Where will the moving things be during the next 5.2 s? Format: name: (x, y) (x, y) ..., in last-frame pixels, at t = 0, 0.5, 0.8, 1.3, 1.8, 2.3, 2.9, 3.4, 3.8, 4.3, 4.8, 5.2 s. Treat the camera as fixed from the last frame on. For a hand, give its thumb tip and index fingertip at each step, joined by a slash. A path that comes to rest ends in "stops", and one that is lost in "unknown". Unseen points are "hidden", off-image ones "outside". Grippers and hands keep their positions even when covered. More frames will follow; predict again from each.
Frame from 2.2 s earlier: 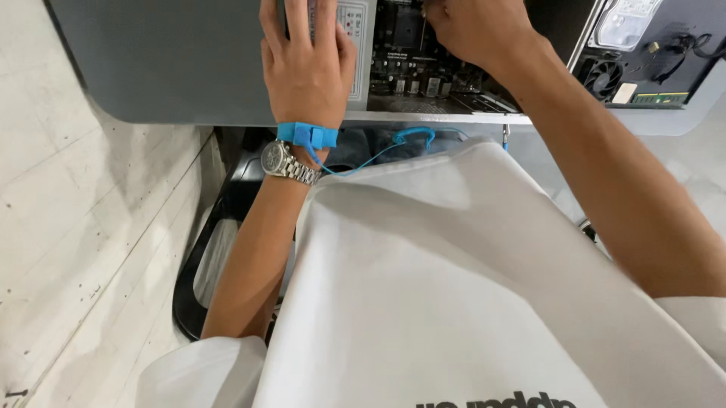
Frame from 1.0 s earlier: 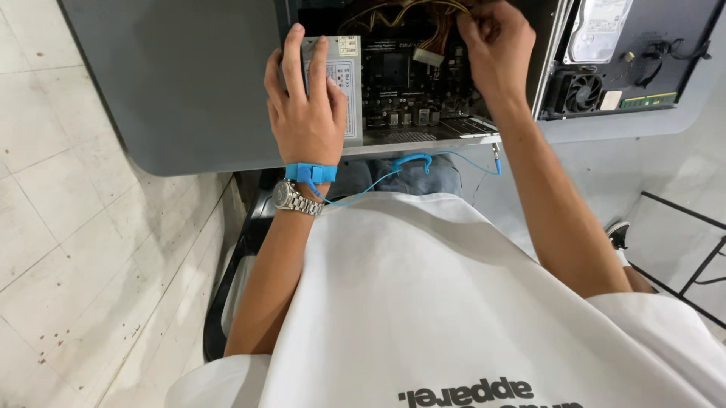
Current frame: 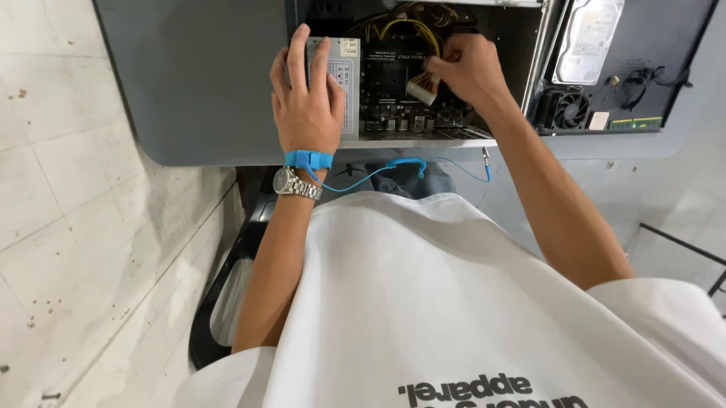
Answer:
bundle of colored power supply cables: (422, 36) (426, 35) (422, 43) (403, 66) (429, 45) stops
long screwdriver with dark handle: hidden (541, 88) (541, 88) (541, 88) (541, 88) (541, 88) (541, 88) (541, 88) (549, 86) (556, 85) (550, 225) (491, 286)
left hand: (323, 83)/(327, 49) (326, 81)/(330, 49) (329, 83)/(332, 51) (330, 83)/(336, 54) (303, 84)/(309, 47) (306, 65)/(293, 36) (297, 71)/(285, 48) (312, 53)/(301, 44) (268, 207)/(259, 200) (237, 237)/(261, 242) (244, 145)/(234, 117) (256, 133)/(271, 119)
right hand: (429, 66)/(449, 78) (426, 67)/(445, 62) (428, 44)/(449, 23) (403, 120)/(416, 123) (434, 92)/(432, 71) (333, 90)/(362, 46) (512, 107)/(506, 101) (594, 142)/(593, 139) (521, 110)/(532, 117) (543, 103)/(551, 82) (536, 239)/(533, 246) (478, 295)/(475, 297)

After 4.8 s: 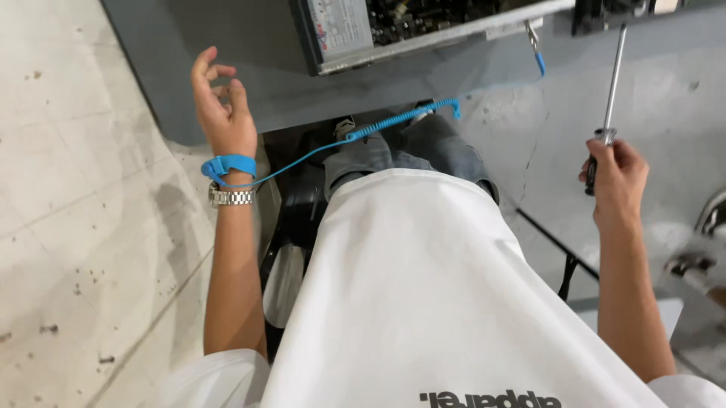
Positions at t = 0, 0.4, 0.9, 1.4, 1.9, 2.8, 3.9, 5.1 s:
long screwdriver with dark handle: (607, 122) (541, 214) (523, 188) (425, 136) (407, 139) (399, 151) (399, 147) hidden
left hand: (233, 89)/(215, 57) (239, 70)/(254, 55) (314, 46)/(318, 14) (364, 72)/(377, 52) (363, 67)/(375, 50) (361, 68)/(374, 51) (361, 62)/(373, 46) (382, 4)/outside
right hand: (593, 150)/(590, 160) (529, 231)/(526, 235) (509, 208)/(510, 205) (432, 164)/(439, 166) (409, 172)/(415, 168) (395, 187)/(403, 187) (399, 185)/(407, 186) unknown

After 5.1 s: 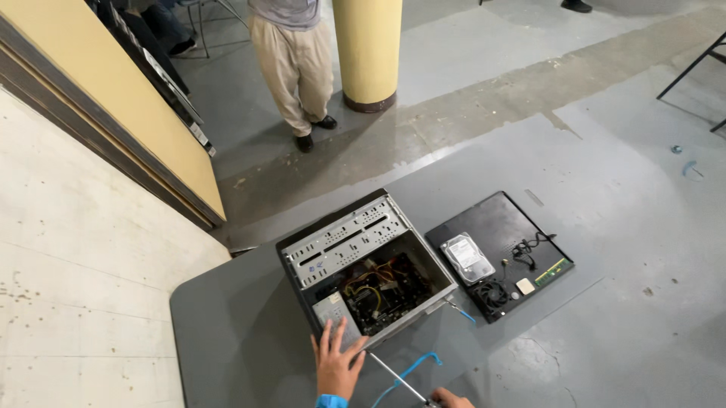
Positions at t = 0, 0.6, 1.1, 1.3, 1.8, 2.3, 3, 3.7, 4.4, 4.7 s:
long screwdriver with dark handle: hidden (411, 399) (402, 406) stops

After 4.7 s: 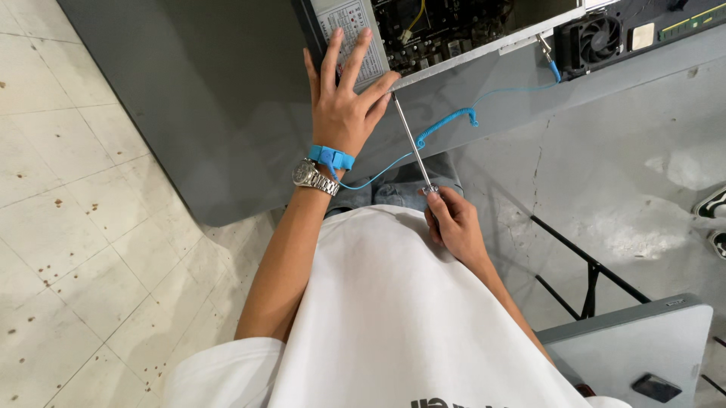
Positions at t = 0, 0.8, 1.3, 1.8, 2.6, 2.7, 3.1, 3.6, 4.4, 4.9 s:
left hand: (388, 92)/(398, 83) (389, 91)/(399, 82) (387, 92)/(400, 82) (379, 97)/(393, 79) (416, 133)/(411, 136) (414, 132)/(412, 134) (417, 134)/(415, 136) (408, 125)/(412, 118) (392, 104)/(397, 102) (387, 115)/(388, 113)
right hand: (434, 200)/(422, 207) (434, 201)/(422, 208) (440, 196)/(420, 209) (439, 211)/(437, 196) (433, 215)/(437, 193) (444, 216)/(433, 209) (434, 220)/(436, 210) (436, 216)/(433, 200) (431, 213)/(448, 190) (439, 221)/(451, 201)

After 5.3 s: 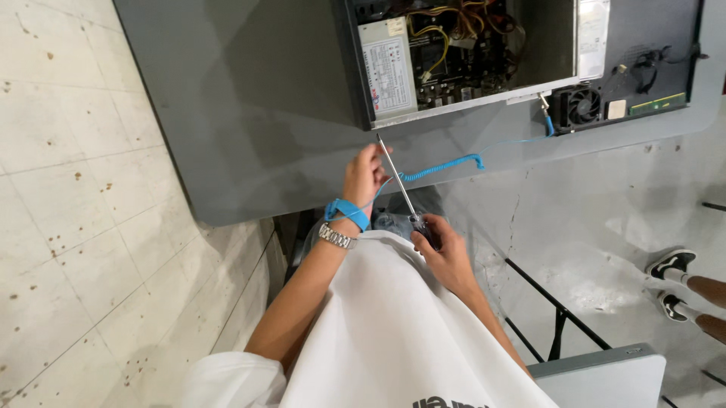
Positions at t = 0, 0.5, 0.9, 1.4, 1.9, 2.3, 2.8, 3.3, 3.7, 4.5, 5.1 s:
long screwdriver with dark handle: (410, 204) (404, 206) (403, 207) (393, 208) (394, 204) (388, 204) (394, 205) (397, 204) (397, 204) (396, 199) (405, 204)
left hand: (378, 155)/(389, 152) (384, 154)/(394, 151) (383, 151)/(393, 150) (386, 148)/(387, 149) (389, 150)/(384, 147) (387, 147)/(389, 144) (376, 134)/(377, 133) (378, 132)/(378, 136) (376, 132)/(378, 135) (379, 133)/(378, 135) (375, 134)/(374, 151)
right hand: (416, 241)/(422, 228) (407, 242)/(409, 231) (411, 239)/(405, 231) (395, 251)/(395, 240) (389, 236)/(402, 228) (393, 249)/(392, 228) (396, 242)/(396, 230) (401, 242)/(397, 233) (404, 235)/(400, 238) (388, 236)/(398, 224) (399, 236)/(402, 237)

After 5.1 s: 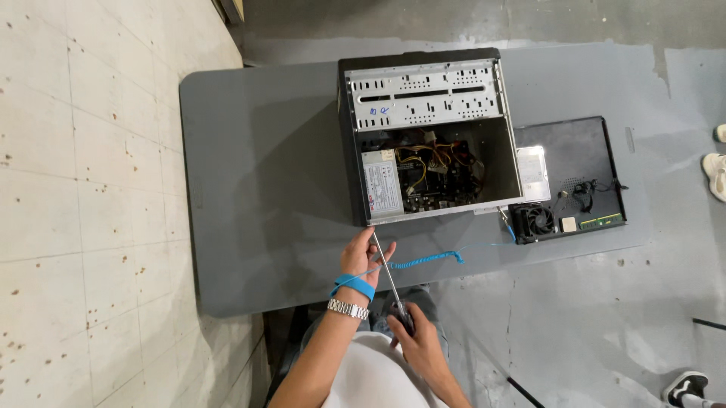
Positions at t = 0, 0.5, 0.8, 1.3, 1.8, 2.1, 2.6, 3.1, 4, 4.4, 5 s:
left hand: (371, 234)/(370, 248) (371, 233)/(371, 244) (369, 232)/(369, 245) (371, 233)/(372, 237) (367, 231)/(372, 234) (367, 232)/(373, 233) (372, 230)/(373, 239) (372, 229)/(374, 232) stops
right hand: (391, 325)/(394, 327) (404, 325)/(400, 318) (400, 328)/(396, 323) (394, 326)/(409, 316) (392, 332)/(407, 313) (398, 330)/(408, 309) (402, 326)/(416, 302) (400, 327)/(415, 299) (394, 325)/(403, 300) stops

